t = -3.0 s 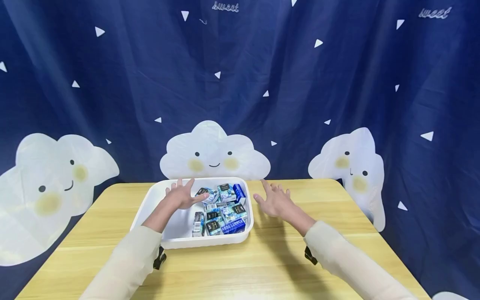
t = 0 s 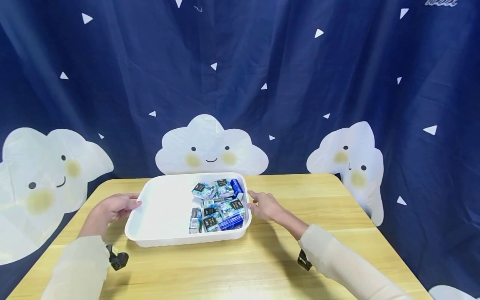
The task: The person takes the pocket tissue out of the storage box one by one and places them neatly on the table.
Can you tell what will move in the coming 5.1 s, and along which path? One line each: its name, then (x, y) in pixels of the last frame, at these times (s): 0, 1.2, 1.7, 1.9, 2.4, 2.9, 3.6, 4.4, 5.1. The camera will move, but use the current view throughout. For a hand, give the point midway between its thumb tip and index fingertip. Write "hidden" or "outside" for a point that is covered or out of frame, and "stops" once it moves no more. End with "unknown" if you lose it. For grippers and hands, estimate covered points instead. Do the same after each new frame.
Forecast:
right hand: (246, 198) (247, 198) (246, 198) (246, 198) (247, 196) (236, 187) (207, 185) (193, 188) (194, 198)

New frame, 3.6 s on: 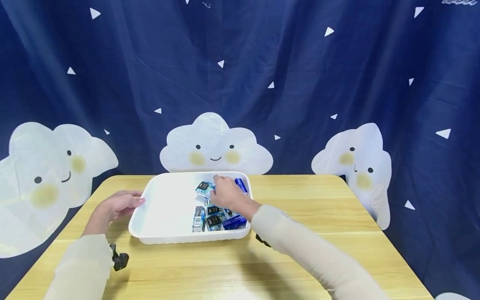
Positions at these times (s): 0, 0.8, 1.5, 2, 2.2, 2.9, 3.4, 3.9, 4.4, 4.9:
blue pocket tissue pack: (205, 189) (204, 190) (202, 190) (202, 189) (202, 189) (202, 188) (203, 186) (208, 175) (218, 173) (248, 171)
right hand: (211, 184) (197, 186) (198, 196) (201, 195) (203, 196) (202, 194) (201, 194) (207, 183) (221, 179) (250, 176)

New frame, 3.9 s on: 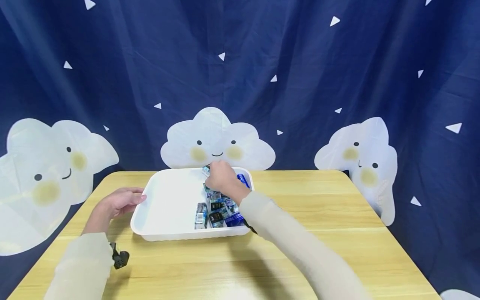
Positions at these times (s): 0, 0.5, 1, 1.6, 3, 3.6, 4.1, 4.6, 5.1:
blue pocket tissue pack: (209, 172) (220, 170) (250, 167) (277, 182) (281, 190) (283, 191) (296, 190) (313, 190) (324, 190)
right hand: (209, 180) (223, 176) (252, 172) (279, 188) (282, 189) (280, 191) (295, 192) (312, 190) (324, 190)

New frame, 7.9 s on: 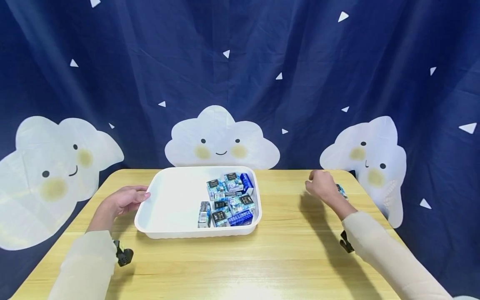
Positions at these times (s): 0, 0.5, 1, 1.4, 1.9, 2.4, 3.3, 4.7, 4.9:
blue pocket tissue pack: (233, 182) (233, 182) (233, 182) (233, 182) (233, 182) (233, 182) (230, 181) (231, 176) (237, 171)
right hand: (312, 184) (276, 176) (251, 173) (236, 175) (231, 177) (227, 179) (226, 187) (229, 181) (236, 176)

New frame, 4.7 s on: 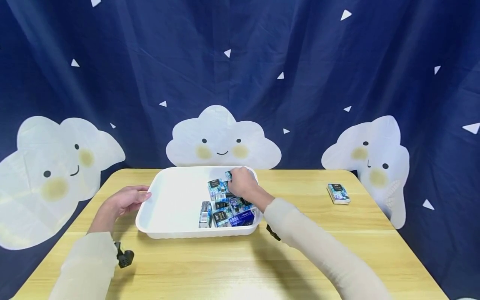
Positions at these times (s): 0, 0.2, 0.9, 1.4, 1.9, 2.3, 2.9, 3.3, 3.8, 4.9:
blue pocket tissue pack: (232, 176) (238, 171) (278, 169) (295, 183) (301, 187) (302, 187) (311, 189) (319, 189) stops
right hand: (230, 181) (237, 176) (277, 174) (296, 187) (300, 187) (300, 185) (308, 188) (316, 188) (319, 189) (320, 192)

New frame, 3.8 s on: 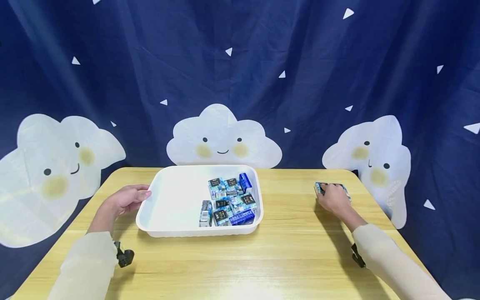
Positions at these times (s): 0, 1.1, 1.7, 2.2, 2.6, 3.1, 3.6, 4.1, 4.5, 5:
right hand: (320, 188) (321, 192) (321, 193) (322, 185) (307, 181) (285, 179) (259, 173) (243, 177) (240, 184) (240, 186)

